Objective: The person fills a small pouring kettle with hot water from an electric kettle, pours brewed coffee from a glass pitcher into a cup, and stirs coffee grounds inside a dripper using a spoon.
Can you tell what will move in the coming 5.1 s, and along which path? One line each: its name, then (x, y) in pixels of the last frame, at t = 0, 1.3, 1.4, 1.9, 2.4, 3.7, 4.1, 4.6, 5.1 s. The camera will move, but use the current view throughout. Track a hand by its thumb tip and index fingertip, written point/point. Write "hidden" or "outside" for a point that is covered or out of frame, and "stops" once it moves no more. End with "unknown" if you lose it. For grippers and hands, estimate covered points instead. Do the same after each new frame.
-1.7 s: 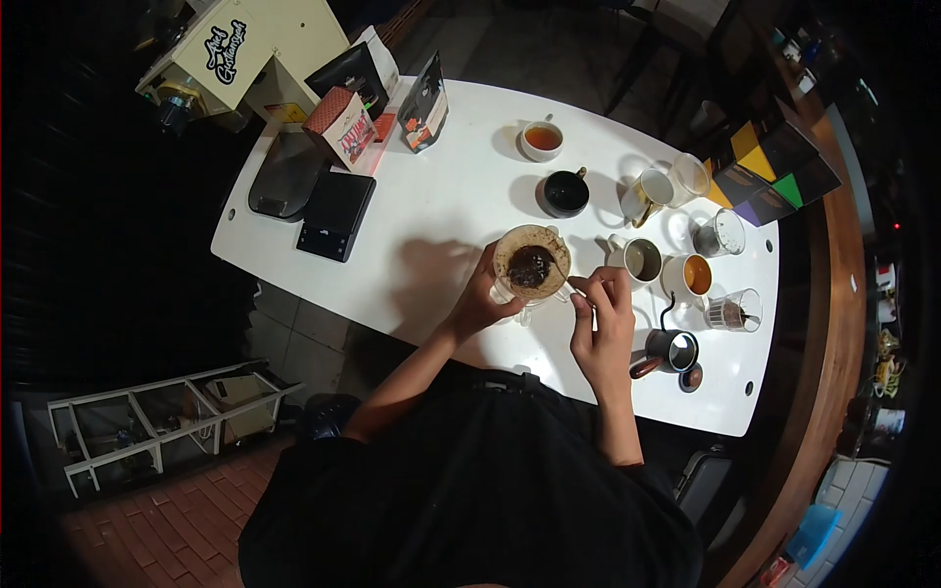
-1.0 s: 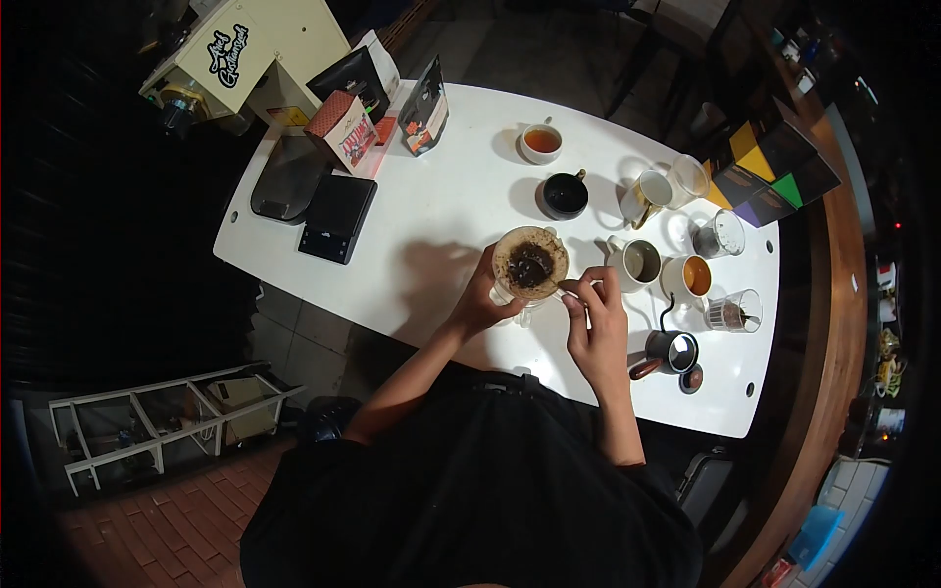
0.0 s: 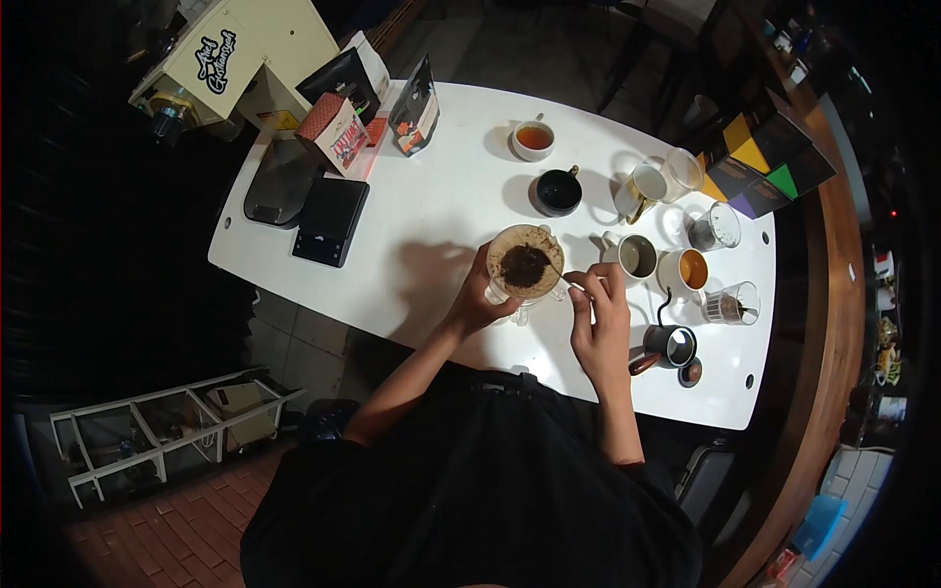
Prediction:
metal spoon: (560, 276) (547, 289) (543, 285) (547, 284) (545, 280) (538, 287) (538, 273) (526, 282) (533, 274)
right hand: (572, 290)/(571, 281) (564, 300)/(559, 293) (561, 297)/(558, 291) (565, 292)/(564, 289) (555, 281)/(559, 281) (544, 291)/(549, 287) (540, 278)/(547, 275) (533, 287)/(537, 281) (538, 278)/(544, 275)

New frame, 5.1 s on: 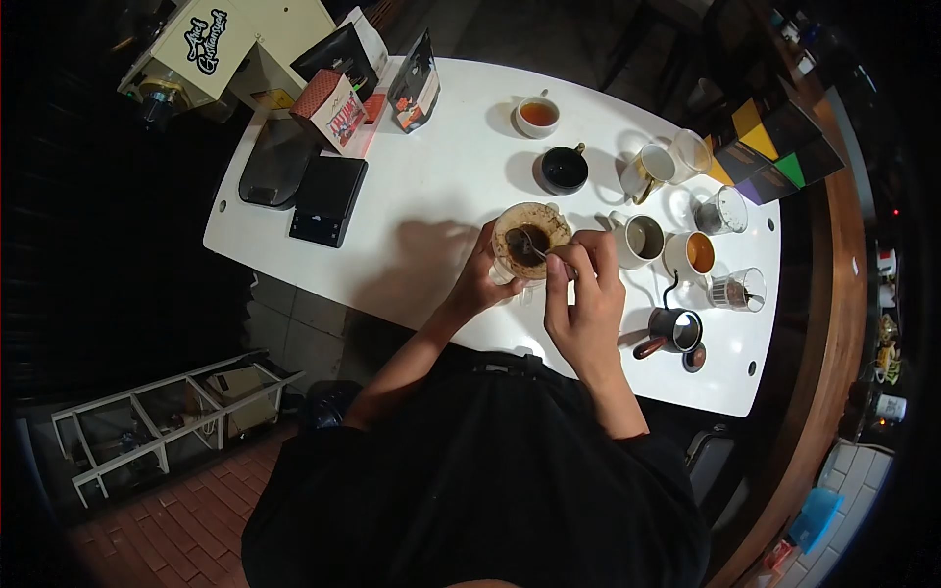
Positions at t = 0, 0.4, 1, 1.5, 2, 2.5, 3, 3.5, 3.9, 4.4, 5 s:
metal spoon: (543, 254) (541, 256) (561, 251) (551, 260) (555, 255) (555, 256) (565, 251) (555, 256) (554, 251) (542, 263) (554, 263)
right hand: (547, 259)/(554, 255) (551, 261)/(555, 258) (567, 260)/(573, 256) (554, 273)/(558, 263) (560, 263)/(565, 255) (567, 265)/(566, 262) (579, 264)/(578, 258) (559, 271)/(566, 263) (556, 269)/(565, 263) (547, 278)/(553, 271) (559, 281)/(565, 274)

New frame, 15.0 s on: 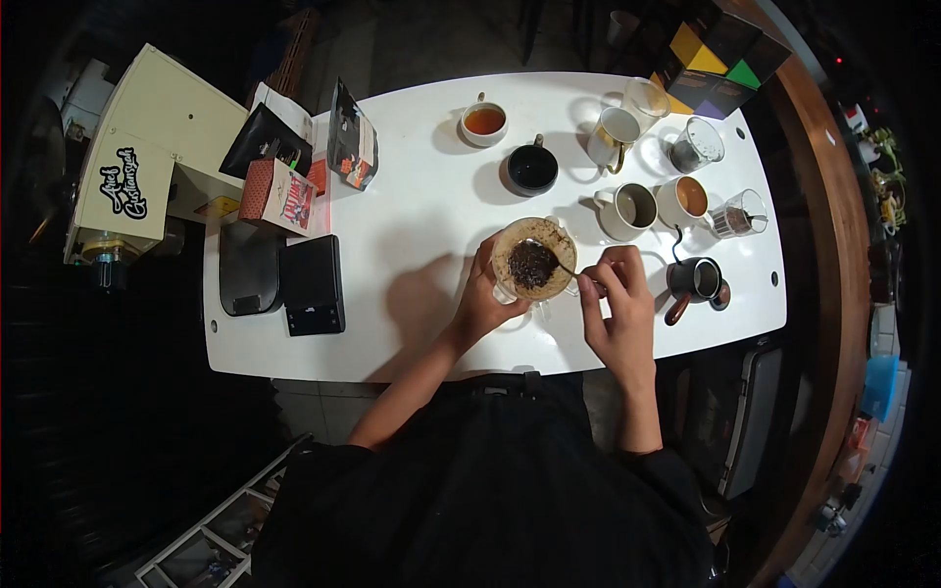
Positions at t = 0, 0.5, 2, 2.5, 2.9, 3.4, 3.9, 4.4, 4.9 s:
right hand: (583, 280)/(589, 279) (603, 246)/(594, 268) (573, 282)/(578, 280) (588, 276)/(593, 277) (580, 280)/(585, 279) (580, 279)/(585, 280) (582, 284)/(590, 281) (581, 298)/(587, 294) (577, 290)/(580, 287)

